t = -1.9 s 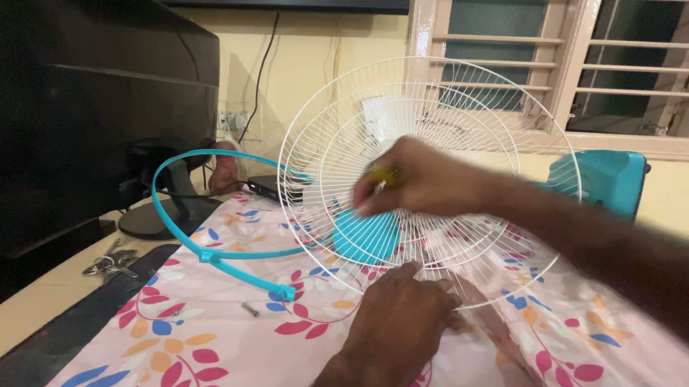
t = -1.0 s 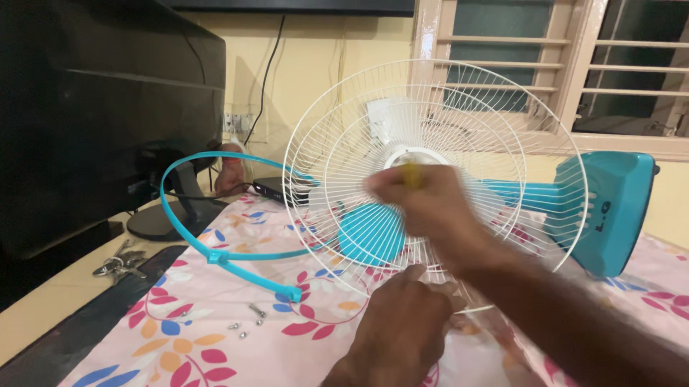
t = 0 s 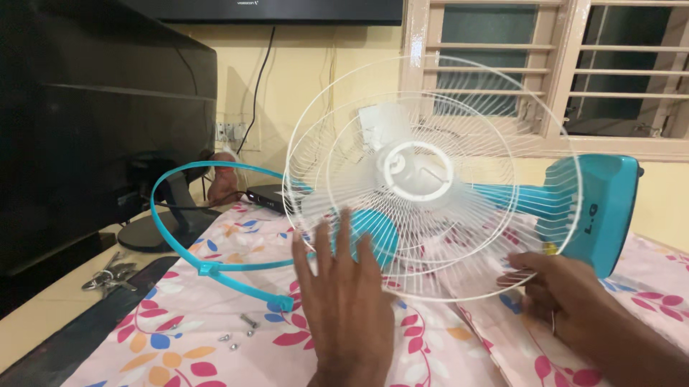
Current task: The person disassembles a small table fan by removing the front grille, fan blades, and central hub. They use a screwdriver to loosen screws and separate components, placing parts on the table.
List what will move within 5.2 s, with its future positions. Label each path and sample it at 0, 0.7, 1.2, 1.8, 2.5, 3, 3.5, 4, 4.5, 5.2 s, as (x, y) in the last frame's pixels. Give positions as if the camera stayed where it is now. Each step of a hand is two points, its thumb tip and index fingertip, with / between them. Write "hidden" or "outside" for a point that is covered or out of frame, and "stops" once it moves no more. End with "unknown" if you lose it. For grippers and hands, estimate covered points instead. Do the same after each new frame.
yellow screwdriver: (550, 254) (555, 254) (560, 255) (561, 254) (556, 252) (556, 251) (563, 253) (567, 254) (510, 191) (466, 244)
white wire front grille: (419, 172) (417, 170) (426, 168) (421, 172) (411, 181) (410, 183) (417, 184) (413, 187) (411, 183) (405, 172)
teal round cap: (368, 236) (369, 237) (382, 238) (201, 250) (166, 308) (178, 312) stops
left hand: (388, 289)/(363, 228) (354, 251)/(352, 248) (347, 234)/(337, 221) (189, 213)/(184, 209) (151, 261)/(128, 265) (150, 267)/(127, 280) (321, 207)/(293, 209) (324, 252)/(270, 211) (320, 256)/(268, 208) (309, 252)/(259, 203)
right hand: (518, 259)/(517, 270) (520, 262)/(516, 268) (526, 261)/(520, 268) (525, 263)/(521, 268) (523, 263)/(520, 270) (521, 263)/(521, 272) (528, 260)/(525, 269) (543, 230)/(538, 270) (497, 207)/(515, 194) (451, 255)/(456, 256)

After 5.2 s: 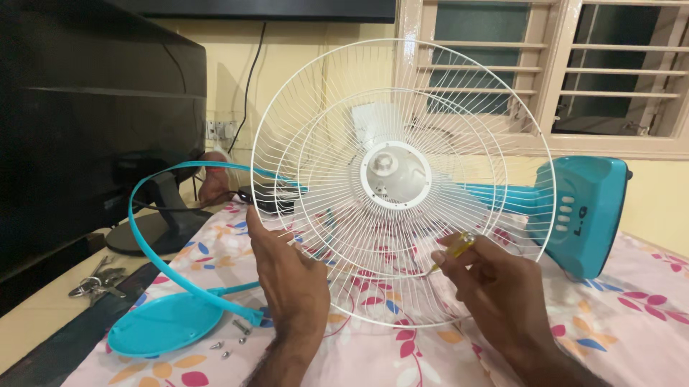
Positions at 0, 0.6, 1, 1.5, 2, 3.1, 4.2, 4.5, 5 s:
yellow screwdriver: (458, 248) (558, 245) (536, 249) (527, 248) (469, 259) hidden hidden hidden hidden
white wire front grille: (396, 176) (347, 159) (317, 156) (278, 143) (288, 150) (167, 55) (270, 209) (273, 215) (266, 220)
teal table fan with white blades: (458, 195) (458, 195) (458, 195) (458, 195) (459, 195) (456, 173) (458, 179) (461, 184) (458, 186)
left hand: (301, 258)/(248, 209) (243, 237)/(209, 204) (223, 240)/(186, 219) (189, 235)/(149, 217) (191, 234)/(153, 216) (18, 139)/(35, 148) (189, 193)/(155, 201) (214, 216)/(154, 229) (373, 202)/(326, 216)
right hand: (443, 259)/(447, 260) (515, 243)/(548, 227) (519, 247)/(512, 247) (520, 224)/(510, 244) (448, 229)/(449, 232) (509, 212)/(491, 216) (515, 223)/(501, 226) (517, 228)/(497, 233) (511, 227)/(498, 232)

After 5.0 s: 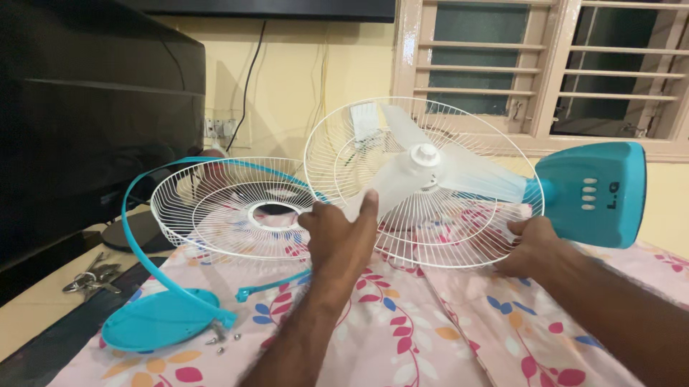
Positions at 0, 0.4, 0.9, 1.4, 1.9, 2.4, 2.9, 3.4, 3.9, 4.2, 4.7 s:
yellow screwdriver: hidden (521, 256) (533, 250) (549, 222) (588, 225) (570, 257) (549, 274) (651, 240) (578, 239) (506, 262) (471, 331)
white wire front grille: (264, 212) (264, 212) (264, 212) (275, 200) (276, 207) (273, 198) (259, 193) stops
teal table fan with white blades: (458, 183) (461, 185) (470, 177) (489, 156) (513, 151) (485, 188) (468, 200) stops
left hand: (372, 195)/(324, 210) (344, 230)/(316, 204) (366, 242)/(322, 207) (371, 270)/(368, 245) (353, 266)/(350, 232) (344, 245)/(347, 226) (327, 202)/(323, 203) (308, 221)/(299, 192) (294, 195)/(287, 176) (324, 224)/(326, 208) (319, 230)/(327, 221)
right hand: (510, 224)/(496, 229) (500, 240)/(489, 232) (525, 236)/(508, 223) (548, 207)/(527, 189) (596, 210)/(557, 194) (584, 243)/(549, 230) (554, 257)/(554, 250) (592, 231)/(593, 229) (592, 196)/(568, 218) (506, 254)/(516, 238) (548, 242)/(539, 241)

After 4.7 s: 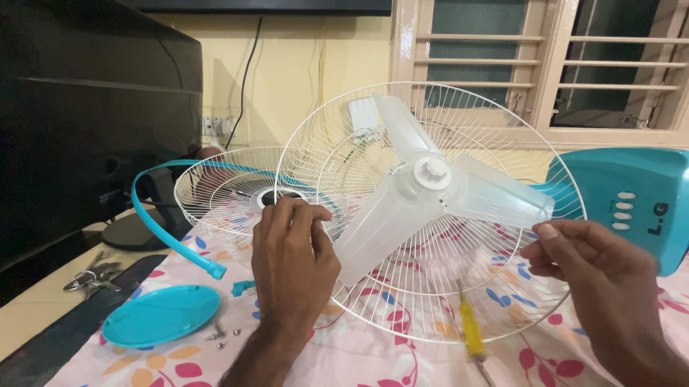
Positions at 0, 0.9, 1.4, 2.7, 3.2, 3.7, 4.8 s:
yellow screwdriver: (470, 326) (420, 291) (428, 331) stops
teal table fan with white blades: (461, 198) (460, 197) (461, 195) (455, 201) (455, 203) (455, 205) (447, 205)
left hand: (316, 227)/(324, 218) (317, 230)/(324, 223) (330, 227)/(337, 213) (384, 238)/(350, 177) (332, 194)/(302, 160) (345, 195)/(312, 173) (421, 276)/(422, 275)
right hand: (546, 235)/(538, 234) (425, 300)/(419, 294) (475, 221)/(476, 224) (418, 177)/(429, 162) (420, 178)/(430, 164) (419, 178)/(440, 173) (411, 162)/(450, 190)

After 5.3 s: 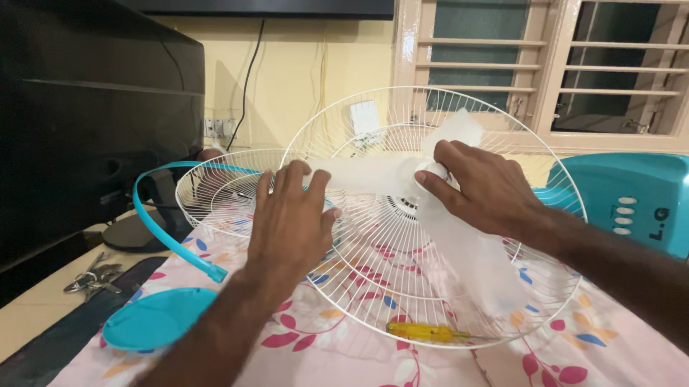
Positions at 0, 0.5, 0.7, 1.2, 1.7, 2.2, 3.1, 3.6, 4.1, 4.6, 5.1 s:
left hand: (336, 214)/(327, 180) (391, 262)/(361, 267) (432, 289)/(410, 287) (436, 284)/(430, 266) (408, 256)/(382, 193) (438, 249)/(415, 194) (437, 241)/(407, 175) (443, 241)/(416, 177) (446, 242)/(419, 183) (444, 242)/(423, 185) (442, 246)/(423, 191)
right hand: (422, 177)/(449, 177) (415, 171)/(452, 189) (414, 167)/(457, 194) (425, 192)/(452, 173) (433, 216)/(450, 182) (440, 217)/(445, 171) (443, 219)/(454, 178) (443, 220)/(449, 171) stops

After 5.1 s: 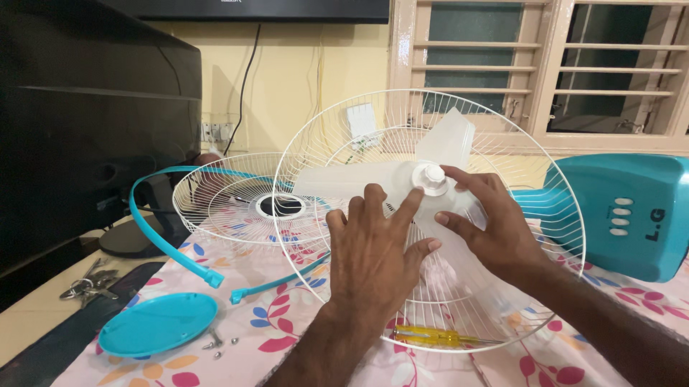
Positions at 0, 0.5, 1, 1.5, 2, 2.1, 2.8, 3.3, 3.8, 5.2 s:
white blade nut: (432, 177) (431, 178) (432, 178) (432, 178) (431, 177) (431, 176) (433, 185) (435, 201) (424, 213) hidden
left hand: (437, 246)/(418, 192) (436, 242)/(409, 179) (436, 242)/(403, 177) (436, 241)/(404, 176) (436, 248)/(422, 188) (436, 250)/(426, 189) (440, 245)/(403, 178) (436, 246)/(421, 192) (437, 235)/(419, 187) (221, 289)/(207, 276)
right hand: (440, 221)/(446, 171) (440, 220)/(455, 180) (438, 218)/(455, 180) (439, 219)/(453, 174) (440, 222)/(455, 168) (440, 223)/(448, 168) (439, 219)/(458, 184) (436, 232)/(438, 182) (431, 239)/(430, 190) (459, 228)/(451, 219)

